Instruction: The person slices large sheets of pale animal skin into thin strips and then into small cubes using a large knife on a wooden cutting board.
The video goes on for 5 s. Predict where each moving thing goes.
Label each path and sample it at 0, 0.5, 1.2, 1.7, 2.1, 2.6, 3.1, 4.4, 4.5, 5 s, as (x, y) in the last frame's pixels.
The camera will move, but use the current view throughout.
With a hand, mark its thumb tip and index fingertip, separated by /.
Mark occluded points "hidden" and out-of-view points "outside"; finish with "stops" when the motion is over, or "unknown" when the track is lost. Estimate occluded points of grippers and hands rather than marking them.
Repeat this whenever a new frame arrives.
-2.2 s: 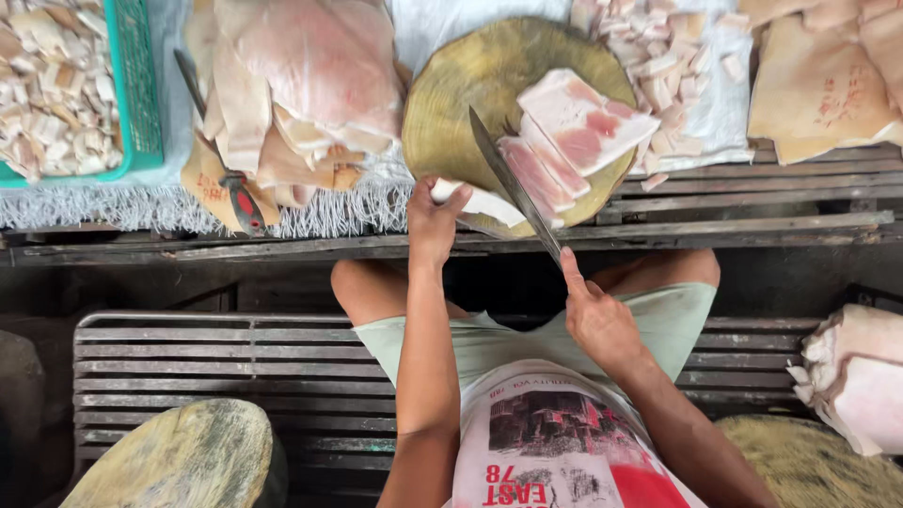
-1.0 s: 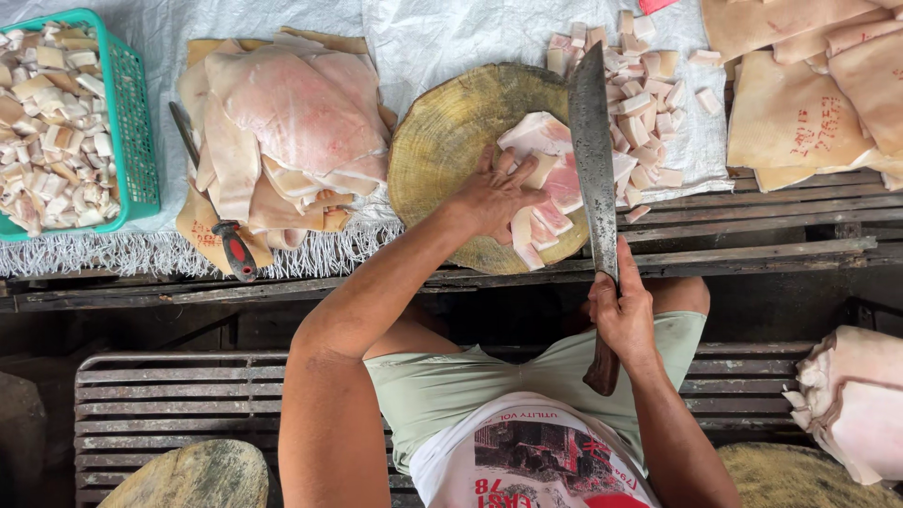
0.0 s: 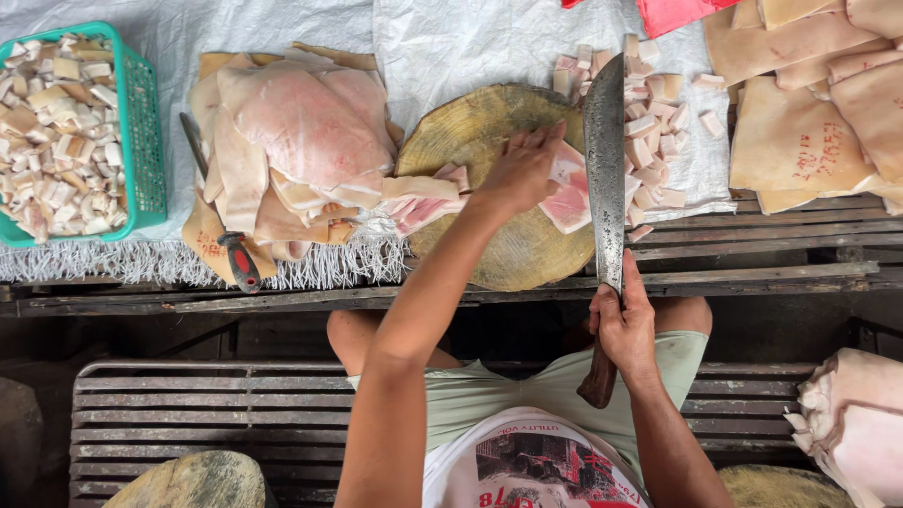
large machete knife: (607, 226) (610, 229) (553, 222) (560, 230) (566, 226) (660, 207) (573, 239) (563, 222) (629, 202) (561, 239)
pink and white pork skin slab: (564, 186) (554, 200) (529, 225) (533, 235) (541, 235) (530, 220) (522, 232) (536, 215) (530, 218) (540, 213)
left hand: (565, 186)/(561, 118) (543, 199)/(530, 173) (509, 244)/(496, 217) (511, 248)/(499, 220) (522, 258)/(524, 236) (503, 243)/(494, 229) (498, 247)/(491, 238) (503, 235)/(492, 218) (502, 234)/(493, 220) (509, 240)/(507, 225)
right hand: (604, 292)/(627, 251) (613, 294)/(634, 250) (595, 321)/(596, 272) (601, 316)/(604, 269) (585, 289)/(591, 247) (645, 322)/(678, 295) (607, 320)/(613, 278) (603, 322)/(615, 278) (631, 326)/(667, 293) (586, 320)/(591, 274)

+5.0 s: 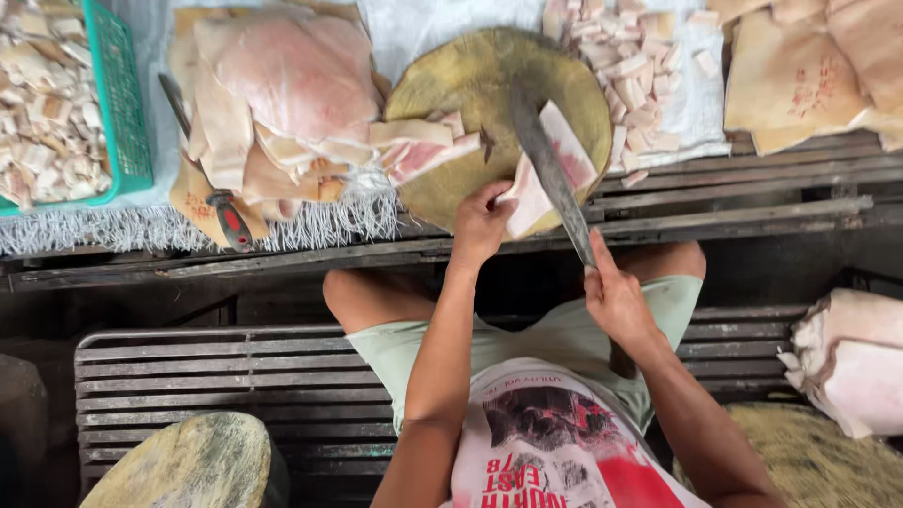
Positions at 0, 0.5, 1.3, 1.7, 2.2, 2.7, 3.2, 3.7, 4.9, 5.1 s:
large machete knife: (564, 200) (632, 167) (679, 176) (558, 218) (534, 210) (537, 215) (533, 189) (593, 200) (604, 199) (601, 196)
pink and white pork skin slab: (543, 174) (547, 180) (524, 199) (515, 216) (523, 199) (524, 197) (540, 185) (551, 172) (548, 174) (542, 163)
left hand: (512, 204)/(509, 189) (508, 206)/(505, 196) (501, 206)/(499, 203) (491, 220)/(490, 218) (502, 200)/(490, 191) (476, 198)/(470, 193) (525, 202)/(523, 187) (553, 187)/(557, 153) (536, 180)/(541, 154) (532, 188)/(529, 149)
right hand: (590, 283)/(596, 235) (621, 287)/(647, 248) (658, 308)/(702, 280) (606, 297)/(609, 252) (584, 301)/(584, 255) (584, 302)/(592, 259) (578, 281)/(578, 232) (610, 278)/(625, 232) (609, 265)/(626, 221) (608, 261)/(624, 218)

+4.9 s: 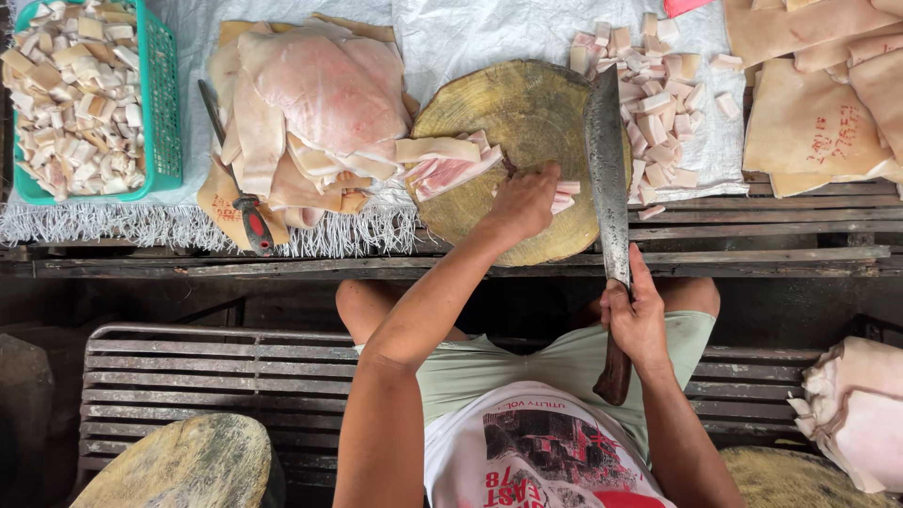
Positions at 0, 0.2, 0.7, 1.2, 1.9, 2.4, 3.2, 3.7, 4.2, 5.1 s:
large machete knife: (611, 223) (608, 219) (615, 218) (619, 221) (600, 208) (593, 208) (640, 195) (587, 223) (618, 169) (608, 188)
pink and white pork skin slab: (557, 195) (551, 184) (481, 163) hidden hidden hidden hidden hidden hidden hidden
pale pork skin strip: hidden hidden hidden (477, 168) (565, 217) (563, 215) (554, 219) (547, 222) hidden hidden
pink pork skin strip: hidden hidden hidden hidden hidden hidden hidden hidden (441, 159) (553, 207)
left hand: (544, 200)/(551, 175) (541, 208)/(540, 170) (473, 166)/(476, 128) (457, 182)/(455, 156) (552, 239)/(553, 207) (531, 224)/(541, 218) (528, 226)/(534, 221) (499, 207)/(500, 194) (444, 166)/(434, 140) (538, 231)/(539, 197)
right hand: (613, 288)/(632, 245) (612, 284)/(630, 242) (617, 283)/(635, 240) (620, 287)/(642, 244) (624, 294)/(636, 250) (634, 311)/(636, 259) (643, 317)/(671, 279) (630, 329)/(634, 279) (649, 261)/(651, 221) (639, 297)/(654, 251)

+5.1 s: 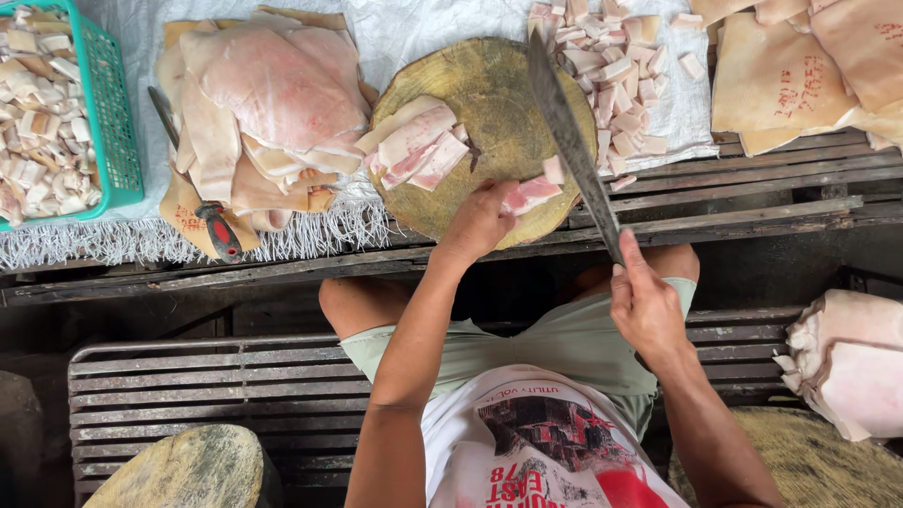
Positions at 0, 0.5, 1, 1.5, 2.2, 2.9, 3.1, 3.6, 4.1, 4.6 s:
large machete knife: (581, 169) (561, 180) (537, 203) (529, 205) (534, 211) (639, 138) (619, 174) (602, 182) (556, 198) (556, 202)
pink pork skin strip: (529, 193) (529, 194) (516, 210) (509, 210) (504, 215) hidden hidden hidden hidden hidden
pink-streaked pork skin strip: hidden hidden hidden hidden hidden hidden (441, 130) (533, 198) (530, 204) (527, 206)
left hand: (516, 219)/(514, 184) (512, 225)/(511, 201) (505, 226)/(501, 204) (507, 224)/(500, 203) (496, 235)/(489, 211) (420, 157)/(399, 128) (433, 154)/(422, 135) (497, 220)/(514, 202) (505, 231)/(502, 200) (511, 229)/(507, 201)
right hand: (622, 277)/(633, 229) (612, 291)/(613, 238) (596, 305)/(592, 256) (592, 316)/(583, 267) (595, 310)/(591, 261) (655, 229)/(669, 186) (628, 255)/(644, 211) (625, 277)/(641, 231) (607, 300)/(605, 254) (603, 306)/(600, 260)

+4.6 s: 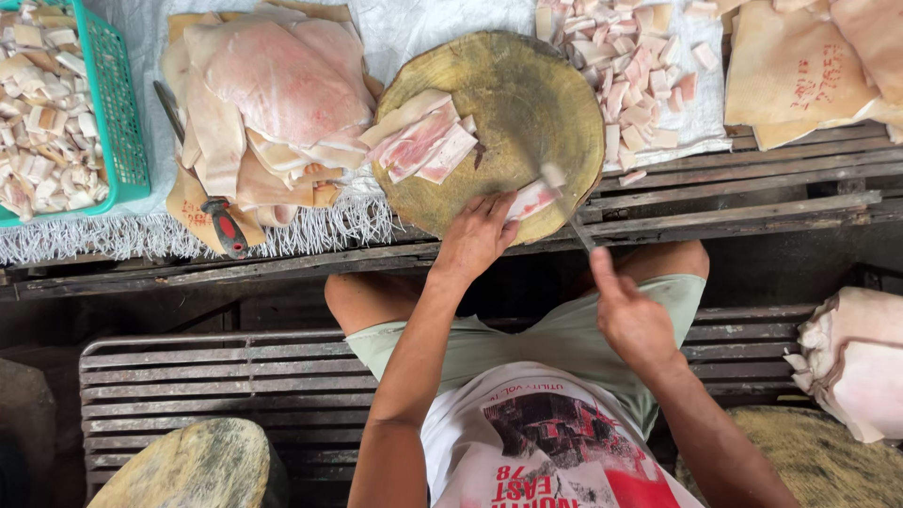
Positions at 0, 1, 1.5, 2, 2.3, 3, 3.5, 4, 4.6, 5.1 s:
large machete knife: (559, 195) (568, 191) (553, 206) (548, 220) (589, 164) (646, 170) (604, 165) (577, 185) (588, 181) (560, 196)
pink-streaked pork skin strip: (529, 199) (511, 208) (505, 212) (524, 188) hidden hidden hidden hidden hidden hidden
long pink pork skin strip: hidden hidden hidden hidden hidden (489, 123) (526, 190) (525, 204) stops
left hand: (513, 222)/(509, 194) (507, 227)/(496, 208) (504, 231)/(485, 205) (416, 170)/(402, 143) (416, 149)/(398, 120) (488, 140)/(488, 130) (509, 211)/(497, 189) (508, 226)/(506, 206) (502, 210)/(500, 198) (505, 209)/(502, 206)
right hand: (607, 300)/(604, 254) (606, 302)/(617, 264) (600, 315)/(601, 272) (610, 315)/(605, 270) (642, 253)/(636, 211) (651, 253)/(670, 209) (640, 275)/(655, 231) (621, 285)/(626, 234) (630, 290)/(639, 237) (617, 299)/(615, 246)

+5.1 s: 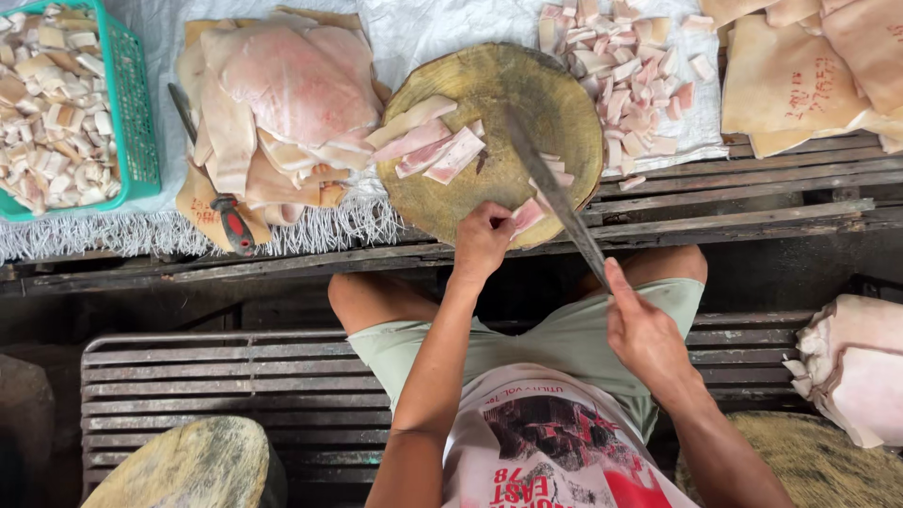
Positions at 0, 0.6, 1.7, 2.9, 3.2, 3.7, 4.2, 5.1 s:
large machete knife: (562, 207) (570, 206) (627, 206) (660, 148) (631, 196) (585, 182) (571, 203) (632, 174)
pale pink pork skin strip: (454, 155) (454, 155) (454, 155) (467, 162) (520, 188) (539, 193) (530, 209) (531, 203)
left hand: (507, 220)/(504, 216) (513, 216)/(510, 212) (492, 249)/(470, 225) (463, 184)/(450, 161) (522, 193)/(516, 174) (533, 212)/(536, 179) (519, 221)/(513, 196) (522, 227)/(508, 203)
right hand: (616, 310)/(615, 257) (618, 307)/(622, 259) (640, 329)/(676, 307) (674, 226)/(688, 184) (637, 267)/(656, 222) (619, 272)/(626, 228) (617, 305)/(617, 259) (641, 315)/(667, 285)

